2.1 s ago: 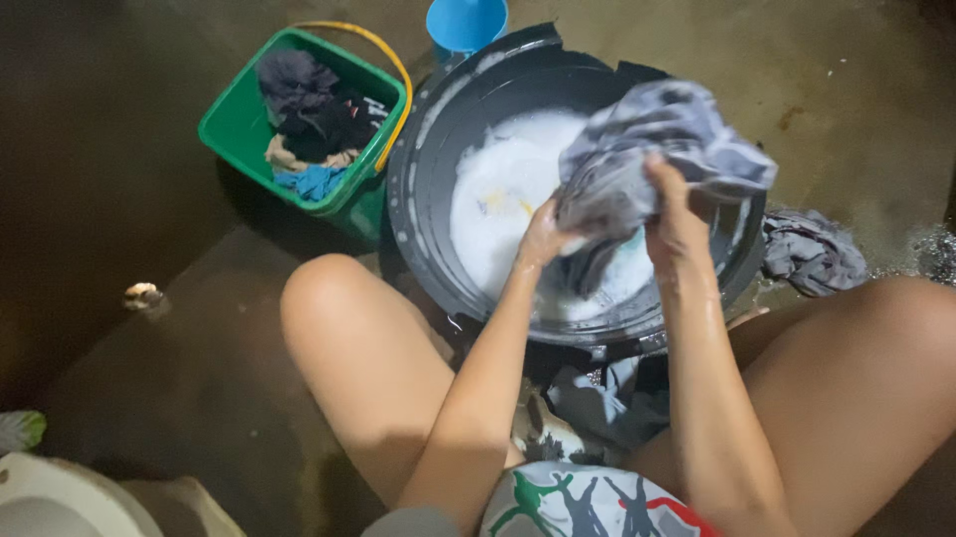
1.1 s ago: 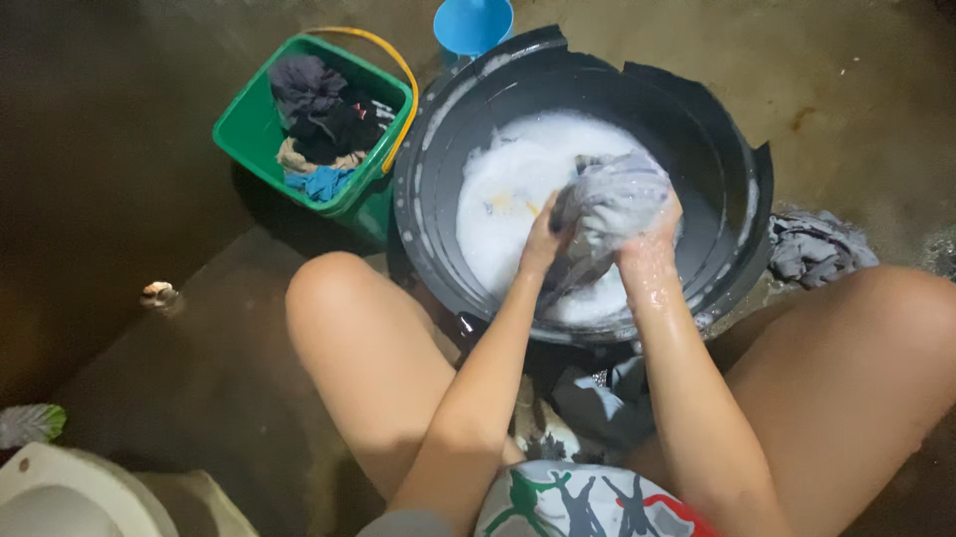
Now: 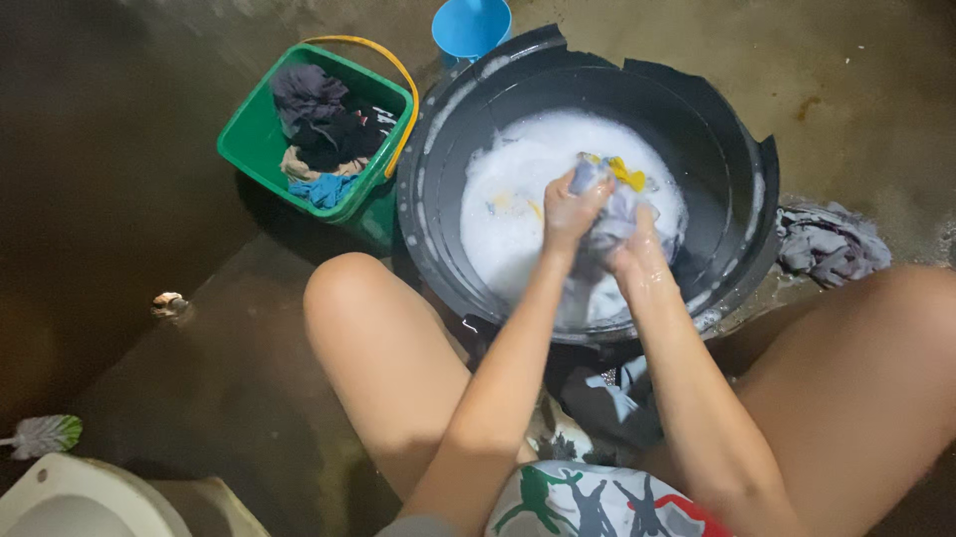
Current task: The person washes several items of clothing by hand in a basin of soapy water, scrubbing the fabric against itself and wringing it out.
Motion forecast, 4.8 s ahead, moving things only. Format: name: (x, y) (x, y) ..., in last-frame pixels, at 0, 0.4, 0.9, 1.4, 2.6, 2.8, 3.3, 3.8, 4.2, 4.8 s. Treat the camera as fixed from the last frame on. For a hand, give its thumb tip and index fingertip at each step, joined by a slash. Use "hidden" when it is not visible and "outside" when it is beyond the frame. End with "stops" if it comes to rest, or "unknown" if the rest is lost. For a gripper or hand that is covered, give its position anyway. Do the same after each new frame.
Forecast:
grey-lavender checked garment: (609, 224) (640, 191) (602, 241) (639, 163) (585, 216) (582, 210) (588, 235) (600, 231) (605, 260) (584, 219)
left hand: (613, 185)/(606, 174) (565, 207)/(549, 178) (622, 211)/(619, 212) (555, 220)/(540, 183) (522, 177)/(502, 167) (512, 183)/(496, 169) (531, 301)/(547, 266) (547, 259)/(546, 241) (544, 313)/(545, 301) (552, 214)/(552, 198)
right hand: (640, 177)/(604, 181) (644, 178)/(623, 162) (626, 205)/(602, 200) (682, 154)/(658, 145) (629, 211)/(645, 209) (641, 184)/(645, 178) (575, 306)/(561, 291) (593, 291)/(596, 278) (567, 353)/(570, 340) (601, 190)/(600, 175)

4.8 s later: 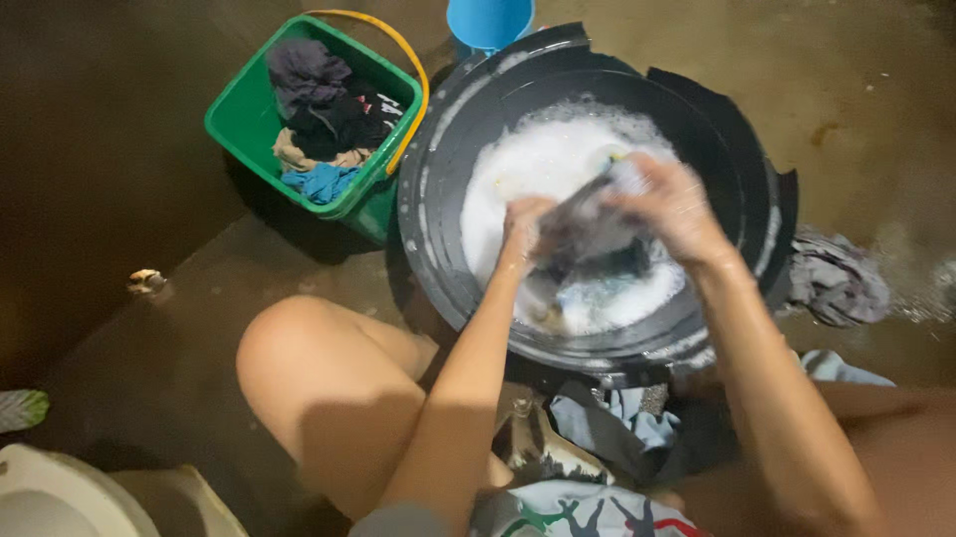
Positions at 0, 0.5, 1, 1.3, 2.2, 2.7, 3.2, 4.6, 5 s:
grey-lavender checked garment: (590, 231) (620, 252) (615, 229) (629, 205) (650, 179) (590, 250) (585, 251) (660, 192) (607, 239)
left hand: (557, 222)/(557, 205) (672, 199)/(662, 187) (641, 249)/(658, 152) (587, 214)/(574, 174) (565, 220)/(566, 204) (633, 216)/(628, 195) (589, 209)/(591, 192) (607, 241)/(593, 195) (633, 221)/(626, 197)
right hand: (612, 206)/(611, 189) (651, 188)/(621, 191) (614, 225)/(611, 204) (692, 169)/(677, 167) (721, 146)/(690, 125) (634, 209)/(618, 206) (591, 246)/(591, 219) (694, 174)/(698, 152) (658, 189)/(627, 186)

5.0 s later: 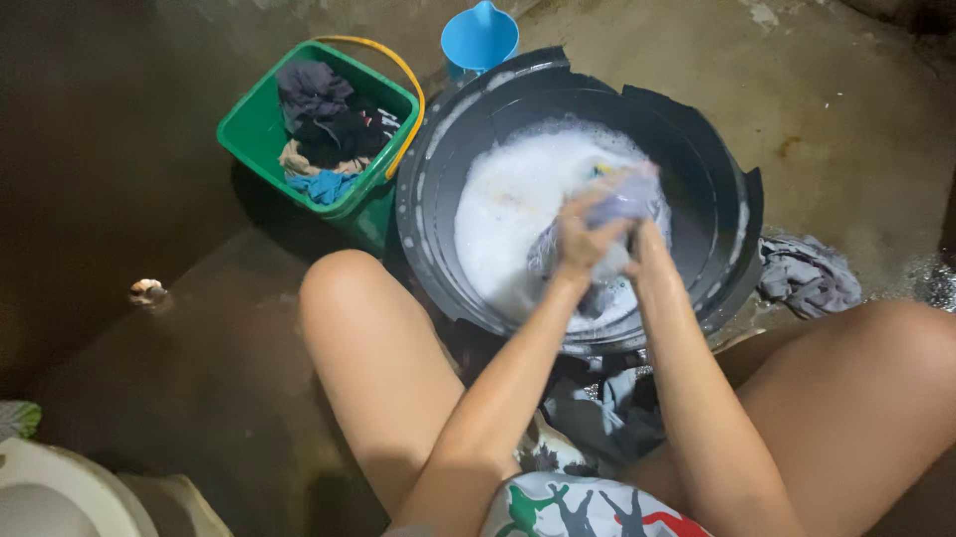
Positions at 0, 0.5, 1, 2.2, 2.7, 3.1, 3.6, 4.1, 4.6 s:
grey-lavender checked garment: (597, 231) (603, 206) (649, 176) (632, 186) (604, 255) (592, 254) (634, 197) (611, 250) (591, 173)
left hand: (621, 213)/(614, 191) (579, 182)/(570, 158) (616, 218)/(595, 159) (529, 224)/(534, 206) (632, 241)/(634, 221) (589, 210)/(590, 208) (589, 248)/(585, 215) (628, 212)/(622, 207) (548, 111)/(537, 104)
right hand: (642, 185)/(614, 185) (589, 216)/(613, 168) (679, 144)/(662, 137) (704, 169)/(678, 137) (635, 221)/(611, 212) (592, 263)/(620, 211) (639, 187)/(637, 172) (630, 210)/(607, 198) (657, 169)/(684, 151)

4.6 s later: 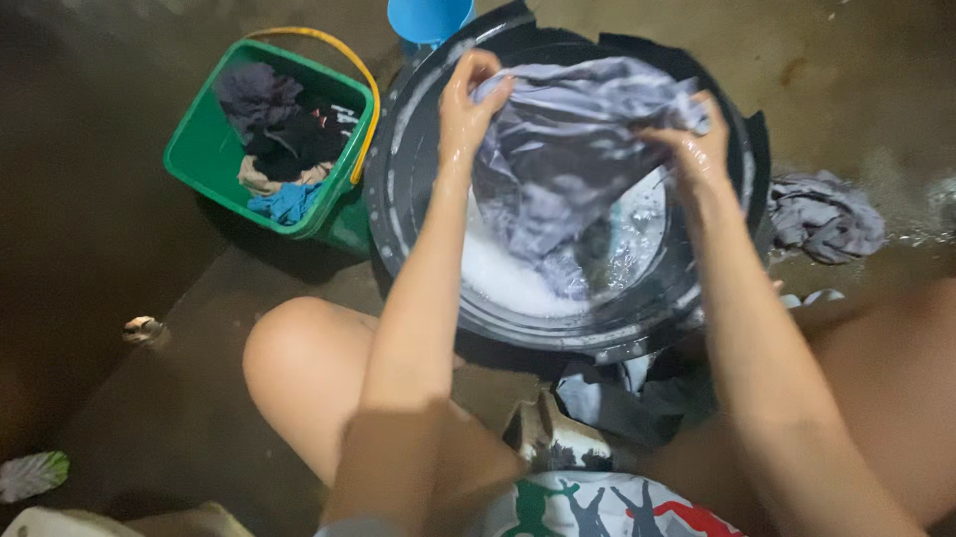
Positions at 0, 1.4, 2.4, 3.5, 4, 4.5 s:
grey-lavender checked garment: (571, 149) (553, 235) (587, 191) (605, 164) (587, 221) (599, 192)
left hand: (512, 87)/(499, 81) (556, 312)/(560, 280) (545, 191)/(534, 151) (575, 230)/(560, 176) (630, 193)/(630, 178) (561, 192)/(560, 184)
right hand: (644, 134)/(673, 108) (576, 307)/(574, 303) (631, 154)/(616, 152) (616, 161)/(610, 155) (634, 161)/(601, 166) (671, 129)/(622, 117)

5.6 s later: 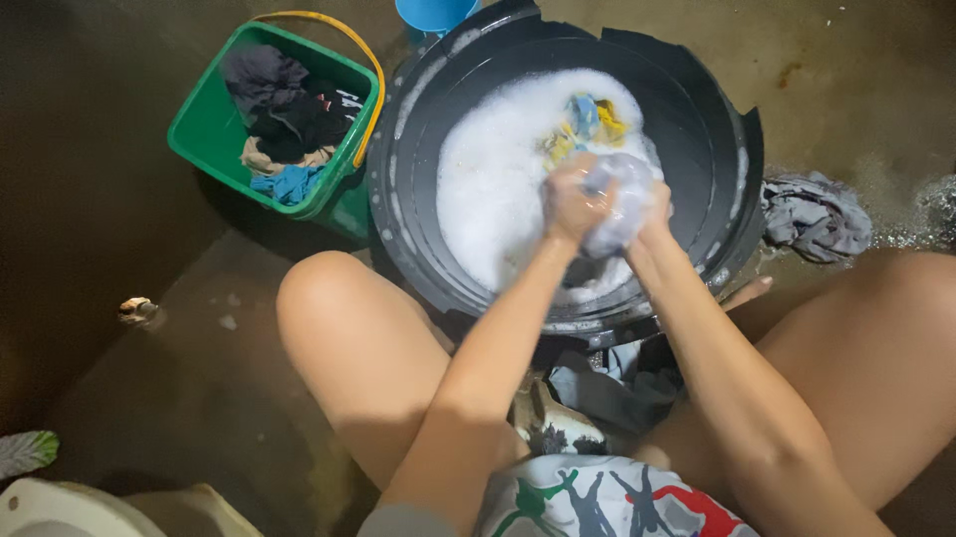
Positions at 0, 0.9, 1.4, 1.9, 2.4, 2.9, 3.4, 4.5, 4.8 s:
grey-lavender checked garment: (609, 212) (594, 230) (591, 238) (599, 201) (573, 209) (585, 204) (646, 214) (648, 177) (641, 190)
left hand: (610, 176)/(604, 161) (526, 270)/(546, 230) (556, 302)/(567, 277) (575, 143)/(579, 121) (523, 191)/(554, 189) (515, 202)/(548, 186) (576, 198)/(617, 183) (647, 190)/(648, 145) (645, 253)/(673, 223)
right hand: (630, 166)/(612, 159) (565, 290)/(567, 241) (575, 310)/(565, 281) (625, 206)/(631, 183) (600, 176)/(587, 167) (614, 160)/(602, 149) (655, 169)/(640, 153) (621, 144)/(608, 143) (611, 159)/(602, 154)

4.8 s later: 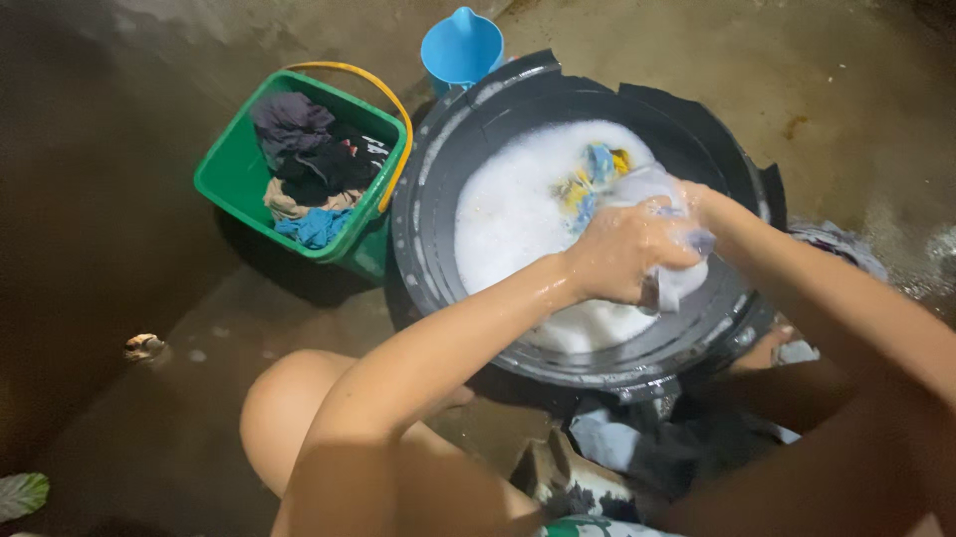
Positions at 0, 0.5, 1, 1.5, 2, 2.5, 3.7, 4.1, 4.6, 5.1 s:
grey-lavender checked garment: (660, 231) (522, 129) (340, 170) (325, 159) stops
yellow and blue patterned garment: (595, 178) (595, 178) (595, 178) (597, 185) (587, 227) (582, 204) (630, 208) (630, 245) (590, 224) (589, 237)
left hand: (664, 293)/(692, 264) (471, 97)/(469, 91) (363, 190)/(305, 193) (528, 235)/(524, 200) (557, 351)/(562, 325) (548, 239)/(540, 208) (599, 255)/(593, 215) (631, 220)/(641, 213) (529, 159)/(529, 163) (523, 245)/(531, 246)
right hand: (624, 198)/(615, 193) (562, 107)/(526, 114) (430, 157)/(414, 148) (574, 221)/(568, 194) (584, 336)/(579, 323) (585, 194)/(584, 188) (650, 188)/(638, 188) (645, 198)/(626, 203) (646, 183)/(635, 185) (567, 342)/(574, 317)

